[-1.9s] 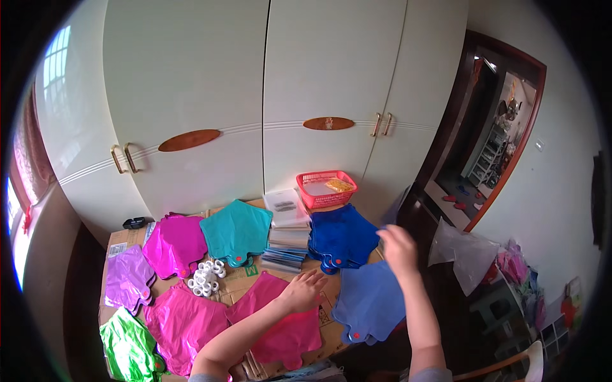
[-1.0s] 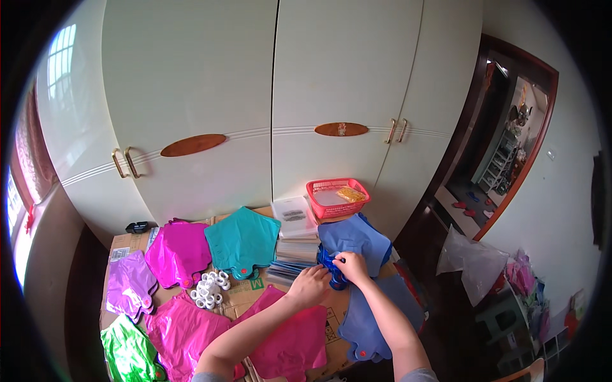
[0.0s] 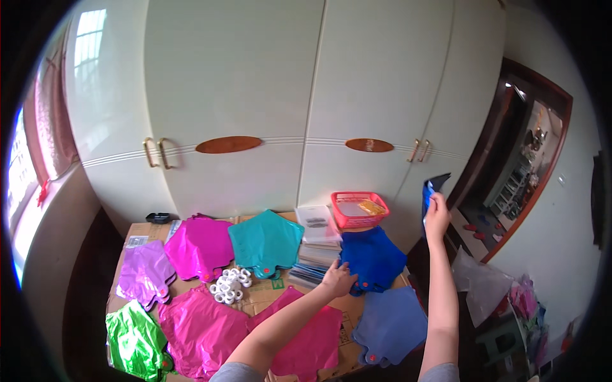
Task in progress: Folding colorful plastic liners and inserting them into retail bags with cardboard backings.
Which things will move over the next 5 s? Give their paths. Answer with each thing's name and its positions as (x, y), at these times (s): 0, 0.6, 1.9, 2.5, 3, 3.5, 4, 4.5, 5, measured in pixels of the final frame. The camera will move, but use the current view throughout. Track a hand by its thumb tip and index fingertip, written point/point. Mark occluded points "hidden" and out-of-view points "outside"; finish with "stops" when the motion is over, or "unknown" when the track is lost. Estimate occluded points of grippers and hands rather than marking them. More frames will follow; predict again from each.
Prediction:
light blue foil liner: (335, 242) (263, 232) (273, 233) (236, 232) (204, 230) (202, 240) (216, 229) (182, 243) (148, 257)
teal foil liner: (266, 243) hidden (261, 260) (311, 195) hidden hidden hidden hidden hidden
magenta foil liner: (200, 246) (200, 246) (200, 246) (200, 246) (200, 246) (193, 271) (197, 253) (239, 185) hidden
left hand: (351, 285)/(357, 274) (254, 294)/(253, 279) (248, 262)/(248, 260) (251, 262)/(254, 255) (189, 268)/(188, 266) (184, 279)/(184, 274) (197, 274)/(199, 265) (200, 278)/(199, 267) (148, 295)/(143, 289)
right hand: (432, 199)/(435, 195) (259, 259)/(262, 259) (258, 252)/(262, 254) (327, 172)/(329, 169) (200, 256)/(201, 256) (197, 268)/(199, 265) (209, 248)/(211, 250) (255, 171)/(257, 167) (152, 282)/(154, 282)

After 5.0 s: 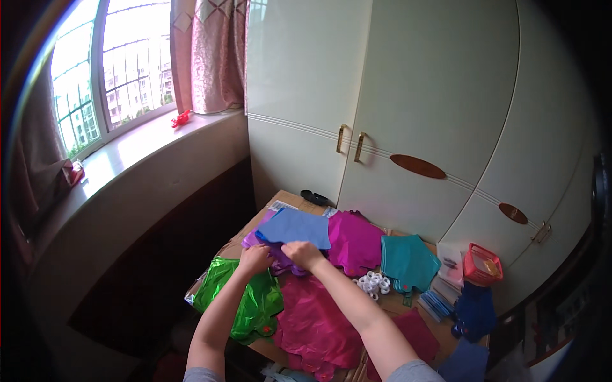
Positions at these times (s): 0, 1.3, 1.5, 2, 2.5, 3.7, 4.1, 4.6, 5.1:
light blue foil liner: (295, 227) (291, 233) (291, 232) (294, 232) hidden (242, 289) (242, 289) (242, 289) (264, 267)
lilac foil liner: (277, 258) (280, 260) (280, 260) (276, 259) (335, 194) hidden hidden hidden hidden
green foil liner: (244, 298) (244, 298) (244, 298) (244, 298) (244, 298) (244, 298) (235, 332) (229, 325) (241, 283)
left hand: (274, 259)/(269, 252) (275, 259)/(278, 255) (270, 256)/(273, 253) (261, 247)/(257, 246) (267, 250)/(259, 237) (219, 290)/(218, 274) (229, 336)/(232, 327) (218, 322)/(214, 311) (221, 322)/(208, 300)
right hand: (288, 251)/(289, 251) (282, 258)/(287, 255) (281, 256)/(286, 255) (284, 254)/(286, 255) (359, 202)/(359, 206) (248, 327)/(246, 324) (246, 323)/(248, 318) (246, 322)/(248, 319) (266, 289)/(266, 288)

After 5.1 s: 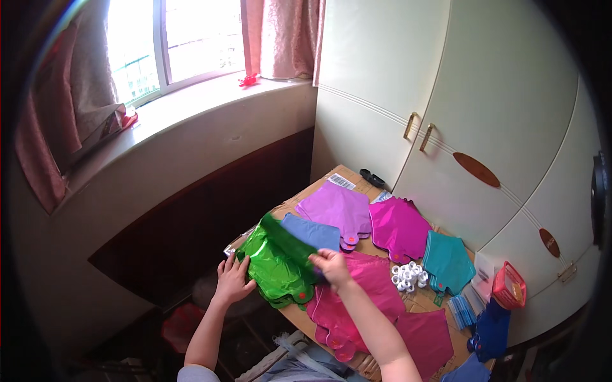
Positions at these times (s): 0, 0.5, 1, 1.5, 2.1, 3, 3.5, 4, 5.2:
light blue foil liner: (314, 233) (369, 293) (424, 349) (413, 351) (409, 352) (399, 360) (398, 363) (399, 362) (410, 350)
green foil liner: (289, 244) (488, 251) (433, 313) hidden hidden hidden hidden hidden hidden
pink foil liner: (425, 342) (425, 342) (425, 342) (441, 334) hidden hidden hidden hidden hidden
left hand: (254, 281)/(246, 256) (258, 273)/(256, 246) (396, 356)/(401, 344) (388, 355)/(392, 349) outside/(361, 380) outside outside outside (385, 381)/outside
right hand: (310, 255)/(310, 255) (501, 273)/(505, 267) (387, 376)/(392, 370) (439, 357)/(454, 348) (434, 345)/(448, 332) (426, 344)/(440, 332) (431, 323)/(426, 329) (430, 322)/(430, 326) (437, 311)/(439, 312)

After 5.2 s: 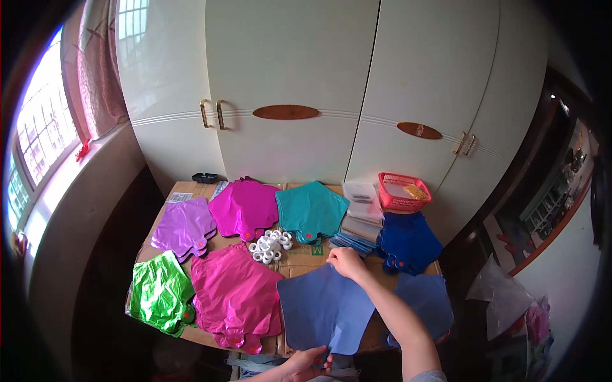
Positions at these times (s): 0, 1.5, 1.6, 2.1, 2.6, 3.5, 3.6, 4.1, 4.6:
light blue foil liner: (325, 308) (317, 291) (317, 292) (323, 296) (329, 297) stops
pink foil liner: hidden hidden hidden hidden (307, 276) (307, 287) (307, 287) (309, 296) (311, 296)
left hand: (324, 348)/(326, 352) (325, 326)/(329, 332) (318, 326)/(324, 327) (295, 296)/(283, 283) (307, 300)/(303, 294) (311, 303)/(307, 299) (311, 303)/(308, 299) (309, 303)/(308, 285) (307, 309)/(310, 273)
right hand: (327, 259)/(331, 259) (310, 284)/(310, 269) (310, 284)/(310, 270) (309, 286)/(306, 268) (304, 294)/(306, 268) (316, 279)/(318, 274) (318, 277)/(322, 277) (318, 277)/(324, 280) (320, 279)/(326, 282)

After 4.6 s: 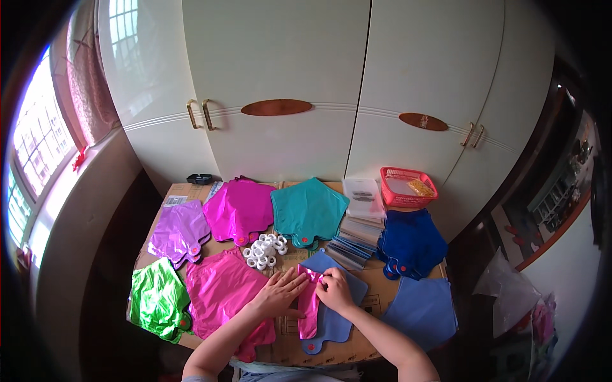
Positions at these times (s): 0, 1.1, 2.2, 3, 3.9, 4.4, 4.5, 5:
light blue foil liner: (331, 304) (334, 295) (334, 292) (332, 296) (332, 306) (333, 307) (333, 307) (312, 272)
pink foil liner: (308, 302) (310, 303) (310, 302) (308, 308) (306, 312) (307, 314) (306, 315) (314, 306)
left hand: (304, 315)/(307, 279) (299, 318)/(306, 278) (297, 267)/(299, 245) (301, 337)/(314, 289) (301, 343)/(316, 296) (302, 344)/(317, 295) (302, 344)/(317, 295) (301, 341)/(312, 298)
right hand: (318, 284)/(325, 287) (307, 332)/(312, 292) (305, 335)/(313, 292) (308, 334)/(316, 293) (343, 292)/(352, 280) (345, 316)/(369, 289) (341, 320)/(361, 298) (314, 323)/(319, 303)

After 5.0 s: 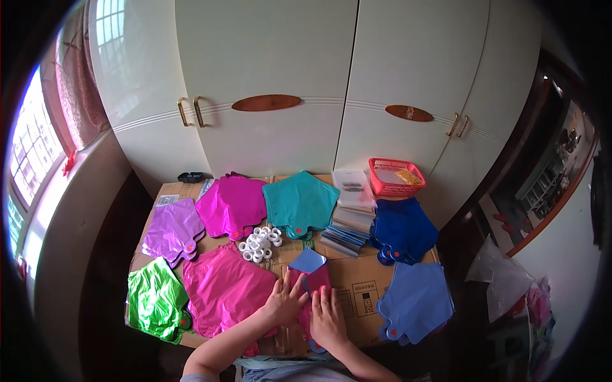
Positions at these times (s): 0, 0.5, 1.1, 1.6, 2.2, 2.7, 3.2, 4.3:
left hand: (302, 332)/(309, 289) (303, 301)/(300, 284) (296, 283)/(292, 279) (295, 283)/(292, 279) (295, 282)/(291, 278) (296, 284)/(292, 280) (295, 282)/(295, 275) (316, 281)/(317, 261)
right hand: (313, 313)/(317, 292) (313, 314)/(313, 295) (310, 317)/(309, 299) (312, 323)/(314, 305) stops

